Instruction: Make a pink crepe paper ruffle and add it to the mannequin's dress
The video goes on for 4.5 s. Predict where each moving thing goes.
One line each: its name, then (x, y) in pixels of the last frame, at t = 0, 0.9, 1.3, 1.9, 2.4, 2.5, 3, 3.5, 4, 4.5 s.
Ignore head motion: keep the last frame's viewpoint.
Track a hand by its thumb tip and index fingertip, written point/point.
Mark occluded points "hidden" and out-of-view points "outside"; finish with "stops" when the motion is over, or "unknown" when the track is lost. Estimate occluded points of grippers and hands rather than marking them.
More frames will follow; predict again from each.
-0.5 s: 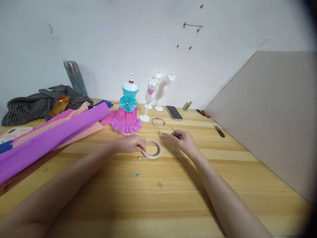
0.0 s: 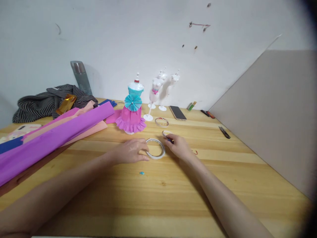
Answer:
blue thread snips: (169, 139) (165, 143) (165, 143) (182, 133) (185, 133) (179, 134) (164, 138) stops
magenta crepe paper sheet: (59, 136) (59, 136) (59, 136) (59, 136) (59, 136) (59, 136) (59, 136) (59, 136) (40, 144) (39, 146)
left hand: (148, 157)/(148, 156) (142, 151)/(141, 154) (145, 150)/(145, 149) (144, 153)/(144, 154) (143, 150)/(144, 154) (143, 150)/(144, 154) (143, 150)/(148, 149) (125, 157)/(111, 159) (87, 123)/(87, 118) (89, 132)/(82, 129)
right hand: (165, 140)/(163, 142) (161, 144)/(159, 147) (161, 144)/(158, 146) (178, 135)/(174, 135) (178, 134)/(175, 135) (174, 135)/(171, 134) (168, 140)/(163, 138) (165, 142)/(162, 142) stops

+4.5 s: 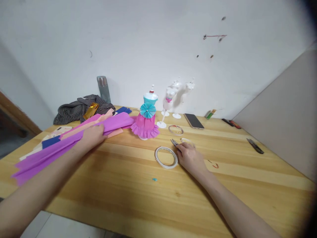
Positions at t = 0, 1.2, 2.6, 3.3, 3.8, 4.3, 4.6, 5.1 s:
magenta crepe paper sheet: (74, 143) (83, 150) (85, 150) (79, 147) (82, 154) (77, 150) (80, 147) (86, 147)
mini mannequin in teal and pink dress: (148, 112) (148, 112) (164, 108) (172, 110) stops
left hand: (108, 135)/(102, 132) (97, 131)/(98, 134) (96, 130)/(95, 133) (114, 150)/(112, 150) (96, 138)/(93, 135) (105, 154)/(109, 155) (110, 138)/(107, 140) (119, 132)/(113, 133)
right hand: (179, 150)/(177, 150) (170, 139)/(165, 139) (169, 85)/(167, 85) (177, 86)/(177, 82) (142, 137)/(134, 137) (150, 152)/(143, 154) (173, 142)/(170, 143) (178, 145)/(175, 145)

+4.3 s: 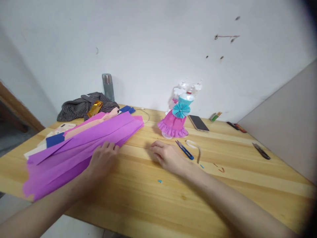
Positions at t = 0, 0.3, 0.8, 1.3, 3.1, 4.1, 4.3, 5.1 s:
blue thread snips: (185, 150) (185, 150) (186, 147) (184, 146) (187, 147) (190, 158) (194, 166) (188, 156)
magenta crepe paper sheet: (84, 149) (86, 145) (90, 145) (91, 146) hidden (106, 150) (105, 149) (107, 147)
left hand: (110, 153)/(114, 154) (114, 137)/(112, 139) (124, 131)/(118, 132) (118, 133)/(116, 136) unknown
right hand: (156, 153)/(149, 155) (179, 143)/(175, 145) (183, 147)/(180, 147) (186, 149)/(180, 147) (187, 149)/(180, 147) (184, 155)/(182, 158) (180, 158)/(183, 164) (169, 161)/(169, 156)

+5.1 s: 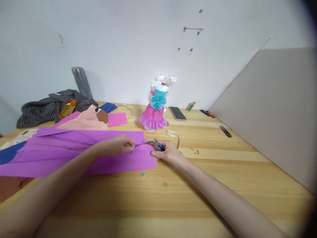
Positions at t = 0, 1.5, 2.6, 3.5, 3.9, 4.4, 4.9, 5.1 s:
blue thread snips: (159, 146) (165, 144) (167, 145) (165, 135) (166, 132) (164, 133) stops
magenta crepe paper sheet: (79, 151) (83, 148) (82, 150) (83, 143) (87, 139) stops
left hand: (130, 150)/(127, 151) (123, 143)/(116, 145) (123, 144)/(120, 146) (134, 132)/(133, 133) (142, 130)/(139, 131) (140, 130)/(139, 132) (142, 128)/(139, 129) (140, 126)/(136, 127)
right hand: (149, 154)/(149, 149) (153, 147)/(154, 146) (153, 146)/(158, 149) (154, 133)/(157, 139) (155, 131)/(158, 136) (153, 133)/(157, 137) stops

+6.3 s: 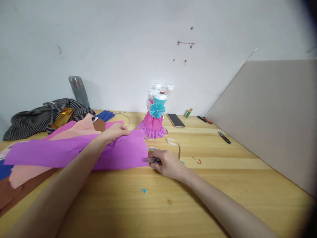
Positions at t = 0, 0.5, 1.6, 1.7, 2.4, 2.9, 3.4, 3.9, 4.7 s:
white double-sided tape roll: (154, 155) (161, 161) (176, 170) (177, 171) (179, 172) (180, 168) stops
blue thread snips: (155, 160) (162, 166) (174, 172) (175, 173) (177, 165) (179, 161) (171, 139) (163, 131) (168, 129)
magenta crepe paper sheet: (79, 151) (81, 153) (81, 154) (80, 155) (82, 155) (92, 155) (90, 159) (83, 159) (85, 157)
left hand: (133, 134)/(123, 135) (133, 134)/(124, 135) (134, 132)/(126, 134) (134, 133)/(126, 135) (134, 136)/(128, 138) (136, 136)/(129, 140) (145, 144)/(137, 147) (142, 139)/(138, 143) (140, 136)/(127, 138)
right hand: (153, 164)/(149, 162) (162, 168)/(161, 172) (180, 182)/(177, 181) (180, 182)/(178, 181) (176, 179)/(181, 175) (177, 171)/(181, 170) (160, 139)/(160, 144) (153, 135)/(153, 136) (154, 133)/(162, 137)

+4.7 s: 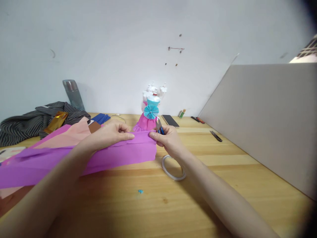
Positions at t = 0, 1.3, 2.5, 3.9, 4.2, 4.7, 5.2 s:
blue thread snips: (160, 129) (161, 129) (163, 129) (154, 138) (153, 142) (157, 139) (158, 136)
magenta crepe paper sheet: (79, 159) (75, 159) (80, 158) (69, 160) (72, 161) (73, 160) (74, 156)
left hand: (135, 136)/(122, 140) (133, 134)/(122, 138) (128, 144)/(120, 144) (128, 135)/(128, 135) (133, 151)/(133, 154) (139, 149)/(145, 138) (144, 141)/(135, 151)
right hand: (148, 133)/(156, 137) (148, 134)/(158, 139) (150, 133)/(157, 137) (142, 141)/(152, 146) (141, 146)/(151, 150) (145, 142)/(156, 147) (145, 142)/(153, 145)

